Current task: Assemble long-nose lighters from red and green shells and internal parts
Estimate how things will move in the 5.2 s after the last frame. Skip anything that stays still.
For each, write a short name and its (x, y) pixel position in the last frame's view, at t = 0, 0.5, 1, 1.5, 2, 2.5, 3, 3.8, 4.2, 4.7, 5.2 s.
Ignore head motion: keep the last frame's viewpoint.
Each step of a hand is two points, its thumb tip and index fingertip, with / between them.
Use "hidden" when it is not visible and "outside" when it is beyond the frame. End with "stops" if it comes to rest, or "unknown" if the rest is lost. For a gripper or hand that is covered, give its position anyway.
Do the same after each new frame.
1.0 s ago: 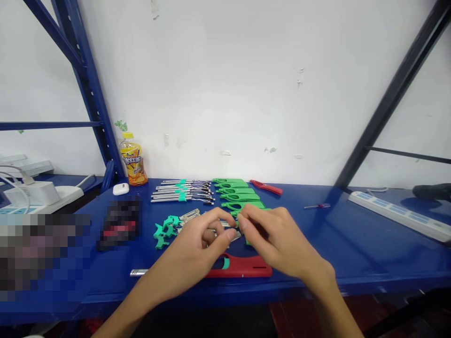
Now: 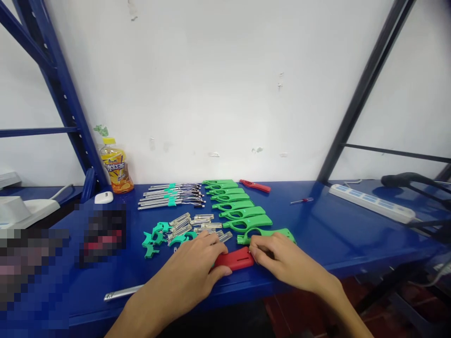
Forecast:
red long-nose lighter: (224, 262) (226, 262) (226, 262) (224, 263) (223, 262) (224, 263) (224, 263) (226, 263) (229, 266) (216, 270) (207, 269)
small screwdriver with clear purple and red handle: (302, 200) (302, 200) (302, 200) (302, 200) (302, 200) (302, 200) (302, 200) (302, 200) (302, 200) (303, 202) (320, 200)
left hand: (228, 271)/(227, 263) (228, 272)/(228, 263) (227, 271)/(229, 263) (228, 270)/(229, 263) (228, 269)/(228, 262) (228, 269)/(228, 262) (228, 269)/(229, 262) (228, 269)/(228, 262) (226, 272)/(245, 250) (239, 270)/(258, 264) (227, 269)/(247, 262)
right hand: (250, 247)/(265, 263) (250, 249)/(263, 265) (251, 249)/(263, 265) (248, 248)/(264, 263) (247, 250)/(259, 265) (251, 243)/(269, 256) (246, 244)/(264, 258) (256, 231)/(277, 252) (311, 194)/(314, 193) (304, 199)/(307, 197) (313, 182)/(313, 174)

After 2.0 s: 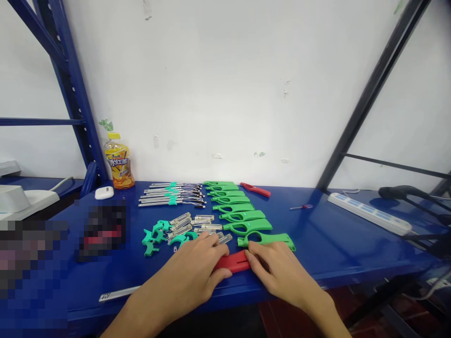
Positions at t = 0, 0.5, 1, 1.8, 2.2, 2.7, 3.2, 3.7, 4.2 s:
red long-nose lighter: (223, 264) (224, 264) (224, 264) (226, 264) (229, 268) (217, 271) (208, 269) (201, 266) (201, 266)
small screwdriver with clear purple and red handle: (302, 207) (302, 207) (302, 207) (302, 207) (302, 207) (303, 208) (324, 207) (275, 229) (250, 228)
left hand: (227, 271)/(228, 264) (227, 270)/(228, 264) (227, 270)/(228, 264) (227, 270)/(228, 264) (226, 274)/(245, 252) (239, 272)/(257, 267) (227, 271)/(247, 265) (217, 267)/(234, 263) (219, 266)/(236, 262)
right hand: (247, 252)/(258, 268) (251, 245)/(269, 260) (246, 247)/(264, 262) (258, 234)/(277, 256) (311, 200)/(314, 199) (303, 205)/(306, 204) (315, 189)/(315, 181) (265, 227)/(263, 222) (243, 220)/(244, 216)

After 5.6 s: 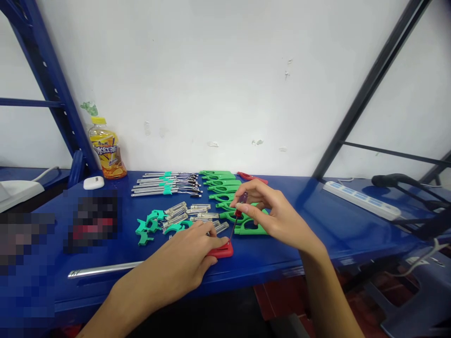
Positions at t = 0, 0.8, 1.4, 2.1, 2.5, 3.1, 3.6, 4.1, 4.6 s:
red long-nose lighter: (195, 255) (195, 255) (195, 256) (186, 256) (187, 256) (186, 256) (188, 257) (188, 255) (185, 259)
small screwdriver with clear purple and red handle: (237, 216) (231, 218) (237, 218) (241, 219) (244, 223) (242, 218) (240, 216) (244, 220) (241, 217)
left hand: (211, 256)/(227, 253) (212, 257)/(226, 254) (213, 256)/(229, 251) (230, 235)/(228, 249) (226, 236)/(228, 252) (229, 233)/(228, 245) (227, 234)/(228, 249) (224, 235)/(228, 251) (227, 237)/(230, 244)
right hand: (235, 204)/(235, 200) (224, 213)/(222, 204) (231, 206)/(235, 209) (238, 195)/(227, 207) (235, 201)/(241, 209) (232, 196)/(255, 203) (242, 190)/(234, 201) (237, 201)/(238, 207) (231, 202)/(250, 211)

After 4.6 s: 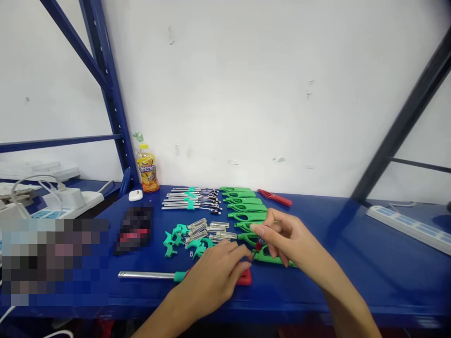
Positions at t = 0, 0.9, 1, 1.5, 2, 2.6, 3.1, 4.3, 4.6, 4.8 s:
small screwdriver with clear purple and red handle: (258, 247) (270, 258) (273, 260) (273, 260) (271, 248) (254, 236) (255, 235) (257, 237) (255, 240) (258, 243)
left hand: (245, 261)/(249, 269) (232, 263)/(244, 273) (230, 266)/(244, 272) (231, 268)/(244, 273) (234, 267)/(245, 272) (232, 266)/(245, 273) (235, 265)/(247, 271) (234, 262)/(241, 273) stops
right hand: (249, 227)/(269, 238) (260, 263)/(260, 267) (265, 260)/(264, 268) (269, 235)/(271, 237) (272, 227)/(266, 222) (258, 224)/(252, 216) (260, 230)/(254, 222) (256, 240)/(247, 230) (256, 231)/(247, 231) (257, 237)/(255, 241)

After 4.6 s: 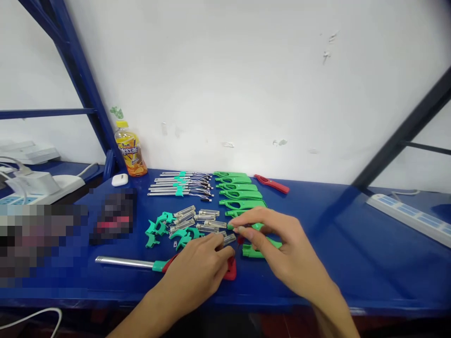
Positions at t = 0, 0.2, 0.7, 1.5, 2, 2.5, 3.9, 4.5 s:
small screwdriver with clear purple and red handle: (240, 239) (244, 242) (249, 243) (255, 236) (253, 241) (251, 249) (247, 244) (249, 239)
left hand: (221, 255)/(225, 265) (221, 253)/(226, 263) (220, 251)/(225, 265) (223, 248)/(230, 252) (231, 252)/(233, 258) (234, 255)/(234, 269) (232, 250)/(231, 264) (232, 250)/(233, 262)
right hand: (242, 227)/(231, 228) (243, 234)/(240, 239) (242, 232)/(231, 224) (239, 224)/(264, 243) (228, 237)/(276, 259) (244, 240)/(232, 229) (247, 229)/(226, 215) (239, 225)/(237, 226)

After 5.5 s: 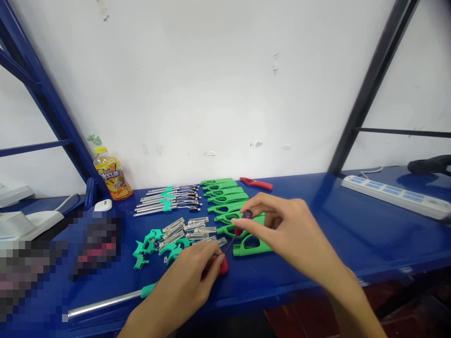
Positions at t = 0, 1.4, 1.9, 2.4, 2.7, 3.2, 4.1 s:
red long-nose lighter: (176, 279) hidden (191, 274) (191, 272) (185, 247) (206, 221) (200, 224)
small screwdriver with clear purple and red handle: (238, 231) (257, 260) stops
right hand: (232, 221)/(241, 220) (280, 269)/(274, 262) (228, 282)/(221, 246) (190, 323)/(177, 277) (189, 285)/(173, 245) (200, 231)/(203, 224) (195, 245)/(203, 230)

